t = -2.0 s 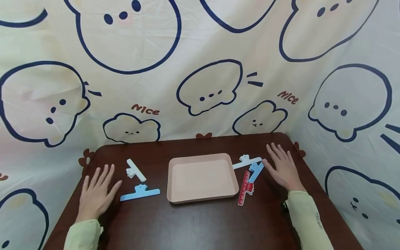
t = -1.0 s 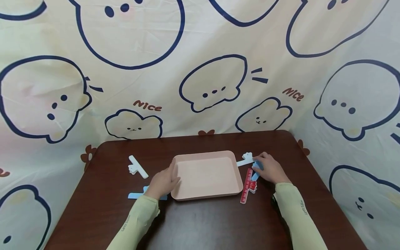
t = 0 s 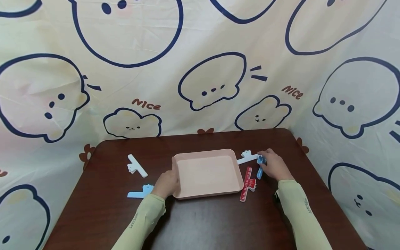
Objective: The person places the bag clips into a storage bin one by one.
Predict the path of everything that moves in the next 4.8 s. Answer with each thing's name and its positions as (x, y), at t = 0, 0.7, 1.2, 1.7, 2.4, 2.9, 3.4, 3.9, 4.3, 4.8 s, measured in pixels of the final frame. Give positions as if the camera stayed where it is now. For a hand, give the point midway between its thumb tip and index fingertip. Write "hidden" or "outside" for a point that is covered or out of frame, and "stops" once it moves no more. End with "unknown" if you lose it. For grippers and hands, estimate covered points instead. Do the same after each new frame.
light blue bag clip: (261, 167) (262, 164) (262, 161) (258, 154) (246, 152) (235, 153) (217, 155) (209, 155) (207, 153) (205, 155)
right hand: (255, 160) (259, 161) (261, 158) (259, 151) (246, 149) (234, 151) (216, 151) (208, 152) stops

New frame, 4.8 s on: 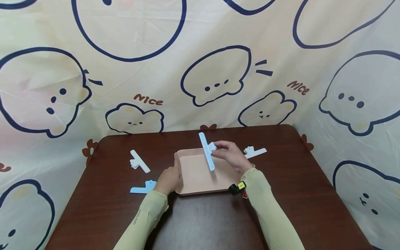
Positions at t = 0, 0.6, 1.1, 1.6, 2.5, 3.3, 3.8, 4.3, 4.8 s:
light blue bag clip: (208, 151) (210, 153) (207, 154) (203, 159) (197, 165) (194, 168) (191, 172) (187, 172) (185, 173)
right hand: (208, 148) (209, 147) (207, 149) (203, 154) (196, 161) (193, 165) (191, 169) (187, 169) (185, 170)

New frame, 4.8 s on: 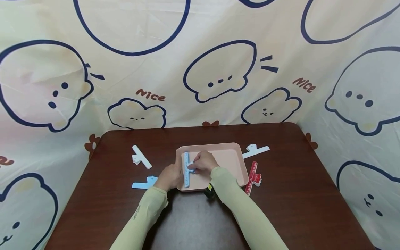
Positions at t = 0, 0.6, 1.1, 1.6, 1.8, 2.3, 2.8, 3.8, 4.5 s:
right hand: (187, 167) (186, 167) (186, 166) (190, 161) (195, 157) (222, 144) (244, 139) (249, 146) (252, 146)

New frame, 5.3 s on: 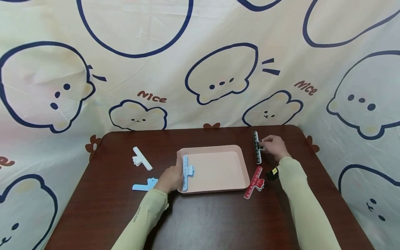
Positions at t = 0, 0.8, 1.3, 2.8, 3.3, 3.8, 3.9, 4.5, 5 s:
black and white bag clip: (258, 147) (251, 150) (240, 155) (214, 166) (208, 169) (204, 171) (203, 171) (200, 171) (200, 172)
right hand: (257, 143) (251, 146) (240, 152) (214, 163) (209, 166) (205, 168) (204, 168) (201, 170) (200, 170)

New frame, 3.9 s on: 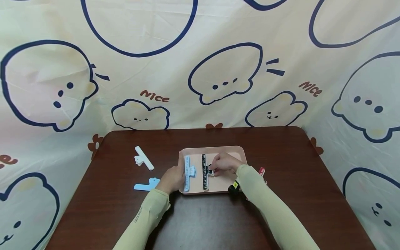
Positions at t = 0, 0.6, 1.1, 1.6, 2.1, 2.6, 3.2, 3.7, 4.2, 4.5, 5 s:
right hand: (206, 169) (203, 170) (202, 170) (201, 170) (201, 171) (201, 171) (200, 171) (200, 171) (203, 168) (213, 161) (240, 161)

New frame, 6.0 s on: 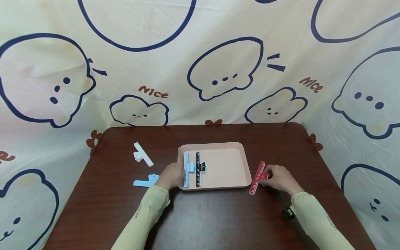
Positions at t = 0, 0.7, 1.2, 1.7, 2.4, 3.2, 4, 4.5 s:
red bag clip: (258, 178) (265, 166) (268, 162) (265, 160) (250, 160) (232, 159) (221, 161) (215, 166)
right hand: (258, 180) (263, 164) (267, 158) (265, 159) (251, 157) (233, 156) (222, 159) (215, 163)

